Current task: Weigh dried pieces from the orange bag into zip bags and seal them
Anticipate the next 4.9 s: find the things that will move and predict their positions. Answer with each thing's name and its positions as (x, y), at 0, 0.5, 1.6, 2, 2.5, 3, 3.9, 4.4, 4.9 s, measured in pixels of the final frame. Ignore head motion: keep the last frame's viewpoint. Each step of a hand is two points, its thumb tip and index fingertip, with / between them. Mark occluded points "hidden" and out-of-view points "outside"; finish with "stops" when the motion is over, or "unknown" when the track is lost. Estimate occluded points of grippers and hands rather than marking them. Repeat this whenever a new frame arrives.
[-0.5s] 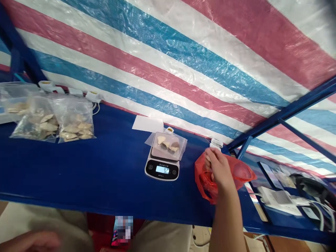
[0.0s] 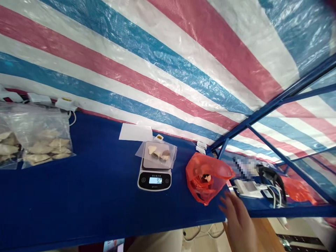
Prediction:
zip bag with a few dried pieces: (157, 153) (157, 153) (157, 153) (158, 151) (102, 119) (58, 112) stops
orange plastic bag: (207, 178) (207, 178) (207, 178) (207, 178) hidden hidden (196, 181) (196, 179) (201, 180)

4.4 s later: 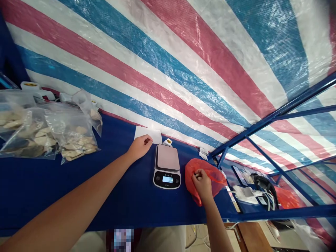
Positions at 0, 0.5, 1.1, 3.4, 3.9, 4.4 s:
orange plastic bag: (204, 179) (208, 180) (208, 174) stops
left hand: (151, 142)/(152, 143) (151, 142)/(152, 143) (150, 141)/(152, 143) (150, 144)/(152, 144) (151, 143)/(152, 143) (151, 140)/(141, 144)
right hand: (192, 173)/(196, 175) (204, 185)/(203, 181) (201, 169)/(203, 171) unknown

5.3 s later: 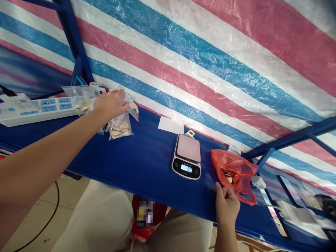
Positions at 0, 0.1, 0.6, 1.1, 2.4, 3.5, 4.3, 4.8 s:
zip bag with a few dried pieces: (129, 104) (130, 104) (158, 101) (216, 161) (219, 200) stops
zip bag for a large portion of dried pieces: (120, 125) (120, 125) (137, 121) (185, 187) (206, 183) (276, 208) (268, 202) (266, 202)
left hand: (130, 103)/(124, 97) (132, 103)/(126, 100) (160, 100)/(153, 99) (229, 163)/(220, 156) (259, 168)/(254, 161) (246, 178)/(246, 178) (239, 167)/(241, 166) (236, 158)/(237, 156)
right hand: (218, 184)/(225, 200) (218, 184)/(225, 200) (221, 184)/(225, 201) (215, 175)/(208, 165) (232, 240)/(224, 222) (286, 225)/(284, 221) (275, 215)/(271, 211) (267, 205)/(289, 213)

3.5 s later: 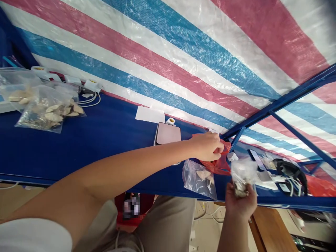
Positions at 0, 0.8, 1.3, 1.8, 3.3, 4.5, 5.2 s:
zip bag for a large portion of dried pieces: (243, 176) (238, 173) (237, 173) (240, 170) (219, 147) (213, 146) (210, 140)
orange plastic bag: (214, 158) (214, 155) (212, 152) (210, 156) (208, 155) (206, 152) (203, 153)
left hand: (219, 155)/(219, 156) (215, 147)/(217, 146) (212, 139)/(212, 138) (211, 145)/(210, 144) (210, 142)/(216, 136) (201, 135)/(206, 137) (204, 135)/(208, 137)
right hand: (249, 188)/(249, 185) (243, 181)/(240, 179) (236, 175)/(252, 178) (233, 173)/(253, 176) (212, 146)/(215, 140) (214, 144)/(217, 146) (210, 141)/(211, 133)

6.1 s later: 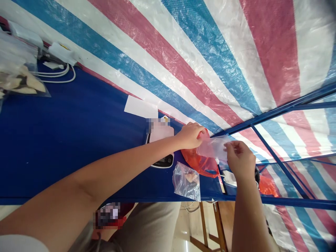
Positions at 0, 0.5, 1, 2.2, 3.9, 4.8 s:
zip bag for a large portion of dried pieces: (213, 148) (218, 175) (87, 157) (82, 157) (85, 148) (105, 161)
left hand: (201, 138)/(204, 135) (209, 162)/(199, 145) (72, 144)/(63, 131) (55, 143)/(49, 127) (46, 141)/(49, 137) (78, 149)/(76, 143)
right hand: (227, 144)/(227, 145) (241, 176)/(237, 174) (90, 183)/(104, 154) (96, 169)/(121, 144) (156, 164)/(163, 146) (133, 161)/(128, 162)

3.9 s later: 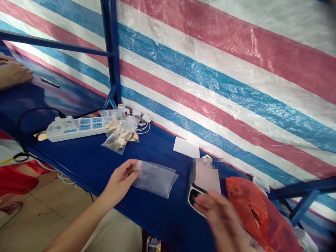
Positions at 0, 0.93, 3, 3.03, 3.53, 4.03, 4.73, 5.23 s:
zip bag with a few dried pieces: outside outside (155, 205) (154, 204) (186, 202) (228, 208) (279, 215) (323, 223)
zip bag for a large portion of dried pieces: (155, 178) (164, 192) (154, 137) stops
orange plastic bag: (258, 213) (258, 213) (258, 213) (258, 213) (258, 213) (263, 216) (272, 220) (268, 214)
left hand: (142, 171)/(141, 168) (153, 179)/(150, 173) (158, 193)/(154, 198) (156, 192)/(153, 198) (192, 180)/(186, 183) (265, 219)/(266, 225) (260, 193)/(282, 186) (261, 194)/(272, 180)
right hand: (209, 208)/(212, 190) (185, 198)/(179, 198) (167, 212)/(167, 204) (171, 210)/(173, 202) (209, 216)/(202, 209) unknown

